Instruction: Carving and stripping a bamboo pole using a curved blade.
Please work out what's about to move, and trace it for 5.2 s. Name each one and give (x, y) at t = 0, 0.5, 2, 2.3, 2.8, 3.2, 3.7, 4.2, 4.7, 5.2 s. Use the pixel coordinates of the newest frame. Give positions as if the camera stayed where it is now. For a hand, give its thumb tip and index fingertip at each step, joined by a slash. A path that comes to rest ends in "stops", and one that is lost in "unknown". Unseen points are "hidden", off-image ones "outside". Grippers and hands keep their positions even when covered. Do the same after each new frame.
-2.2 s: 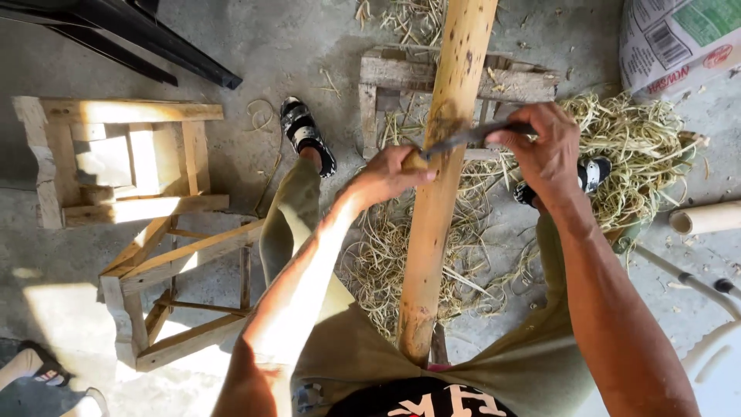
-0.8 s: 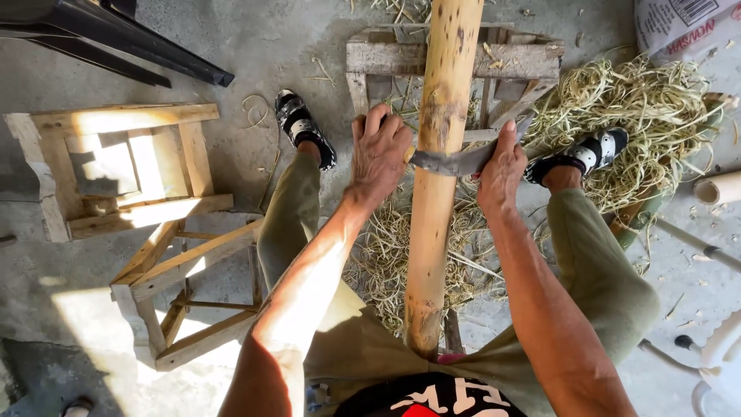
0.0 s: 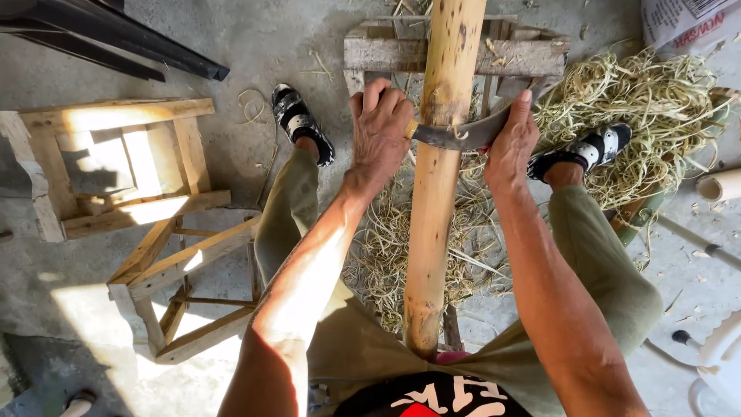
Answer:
curved blade with wooden handle: (456, 137) (457, 160) (326, 111) (331, 122) (267, 142) (258, 191) (297, 185) (287, 215) (215, 283) (224, 298)
long stripped bamboo pole: (438, 171) (438, 171) (437, 174) (435, 171) (437, 180) (431, 188) (437, 188) (405, 223) (406, 246) (419, 292)
left hand: (406, 127)/(409, 119) (402, 140)/(406, 133) (353, 162)/(349, 171) (350, 174)/(347, 183) (283, 203)/(274, 208) (261, 228)/(251, 238) (271, 214)/(259, 221) (279, 239)/(269, 249) (247, 290)/(255, 297) (273, 332)/(268, 328)
right hand: (532, 102)/(506, 126) (524, 124)/(502, 147) (454, 106)/(475, 103) (410, 214)/(417, 206) (433, 79)/(463, 92) (407, 207)/(449, 187) (457, 92)/(483, 101) (390, 274)/(417, 240) (438, 354)/(417, 296) (464, 396)/(430, 320)

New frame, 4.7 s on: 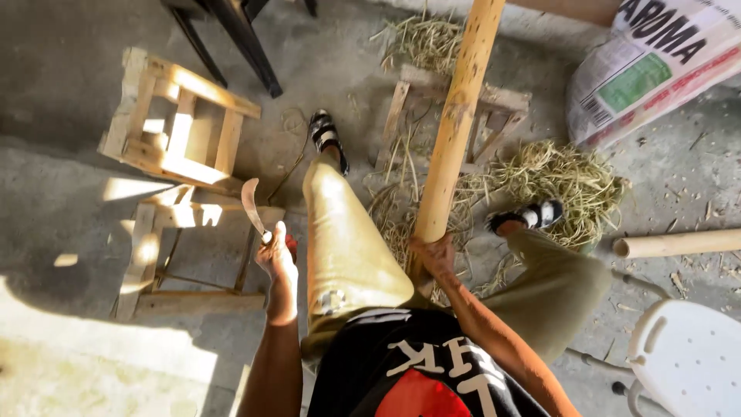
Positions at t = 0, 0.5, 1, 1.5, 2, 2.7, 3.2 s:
curved blade with wooden handle: (252, 211) (273, 208) (304, 356) (310, 356) (315, 355) (338, 371) hidden
long stripped bamboo pole: (447, 160) (462, 162) (464, 169) (459, 164) (453, 152) (443, 173) (448, 182)
pink cushion: (444, 300) (444, 300) (444, 300) (444, 300) (444, 300) (444, 300) (336, 364)
left hand: (277, 225)/(279, 236) (303, 251)/(293, 252) (322, 387)/(326, 396) (352, 360)/(354, 362) (352, 356)/(357, 357) (383, 379)/(384, 381) (376, 416)/(370, 412)
right hand: (446, 272)/(436, 223) (470, 288)/(449, 230) (423, 245)/(454, 239) (421, 241)/(448, 234) (411, 228)/(439, 221) (414, 217)/(447, 209) (421, 213)/(444, 205)

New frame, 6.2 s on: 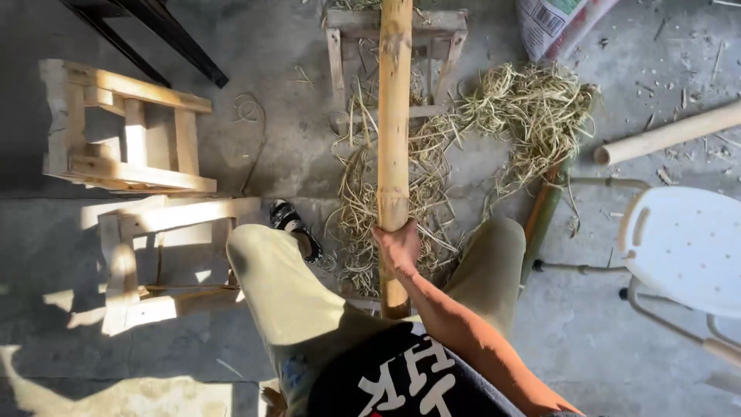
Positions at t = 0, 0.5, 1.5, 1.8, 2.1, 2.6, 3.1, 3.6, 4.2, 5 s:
curved blade with wooden handle: hidden (272, 213) (257, 184) (255, 177) (255, 181) (249, 175) (256, 173) (252, 168) (249, 175) (258, 170)
long stripped bamboo pole: (394, 145) (395, 138) (383, 132) (386, 137) (388, 136) (386, 136) (393, 139) (392, 134) (392, 129) (404, 133)
right hand: (377, 231)/(404, 225) (374, 233)/(402, 227) (367, 238)/(394, 231) (368, 241)/(396, 230) (370, 241)/(398, 232) (363, 241)/(389, 233) (372, 232)/(404, 225) (370, 235)/(403, 227) (373, 239)/(407, 230) (381, 235)/(416, 228)

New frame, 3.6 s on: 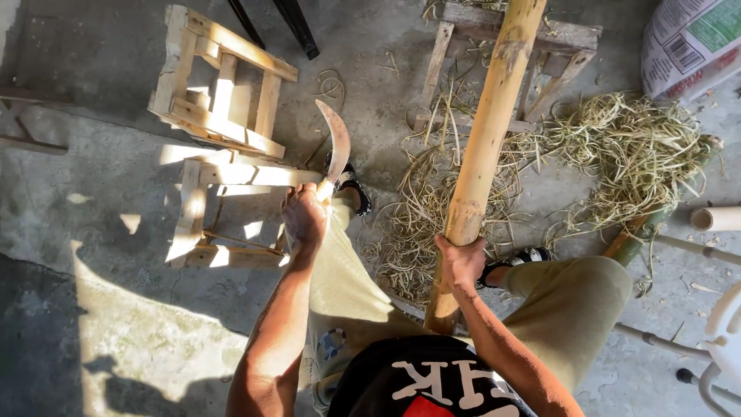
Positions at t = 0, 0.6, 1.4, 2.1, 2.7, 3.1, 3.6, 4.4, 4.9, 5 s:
left hand: (326, 198)/(317, 192) (324, 205)/(315, 200) (335, 198)/(325, 195) stops

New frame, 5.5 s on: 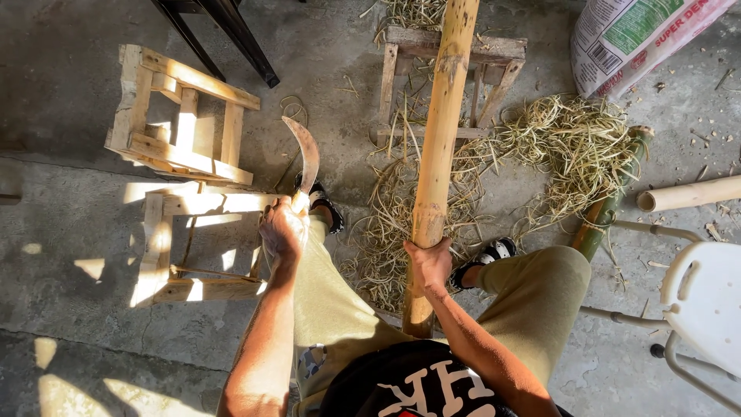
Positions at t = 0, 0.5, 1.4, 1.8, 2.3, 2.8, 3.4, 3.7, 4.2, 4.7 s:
curved blade with wooden handle: (309, 158) (305, 158) (355, 153) (424, 132) (447, 171) (447, 179) (447, 181) (446, 197) (446, 196) (442, 231)
left hand: (304, 204)/(293, 205) (301, 205)/(290, 208) (356, 205)/(338, 196) (397, 171)/(387, 185) (432, 177)/(428, 185) (436, 180)/(423, 189) (433, 187)/(426, 196) (433, 201)/(421, 208) (431, 200)/(422, 209) (424, 230)/(414, 240)
right hand: (405, 243)/(435, 239) (405, 243)/(436, 241) (408, 236)/(437, 234) (435, 243)/(431, 224) (464, 179)/(471, 179) (458, 188)/(470, 193) (461, 190)/(474, 195) (458, 207)/(474, 213) (461, 205)/(472, 214) (455, 238)/(467, 245)

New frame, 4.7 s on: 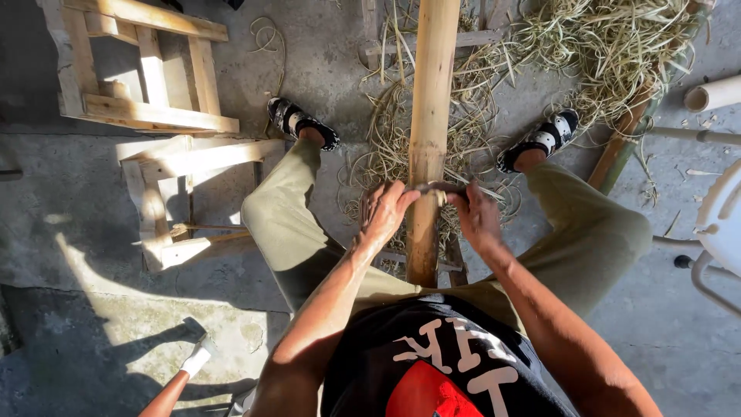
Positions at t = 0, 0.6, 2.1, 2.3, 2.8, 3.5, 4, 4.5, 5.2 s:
curved blade with wooden handle: (433, 188) (433, 116) (416, 243) (429, 167) (427, 157) (438, 113) (430, 218) (435, 120) (427, 234)
left hand: (412, 190)/(401, 202) (416, 123)/(409, 135) (395, 225)/(395, 228) (407, 175)/(397, 184) (406, 164)/(398, 171) (422, 128)/(407, 135) (414, 224)/(403, 228) (422, 135)/(405, 138) (412, 233)/(402, 235)
right hand: (449, 194)/(463, 198) (450, 127)/(472, 131) (437, 249)/(448, 251) (444, 182)/(459, 185) (442, 173)/(463, 177) (453, 122)/(467, 122) (446, 224)/(459, 224) (450, 129)/(463, 124) (447, 233)/(460, 231)

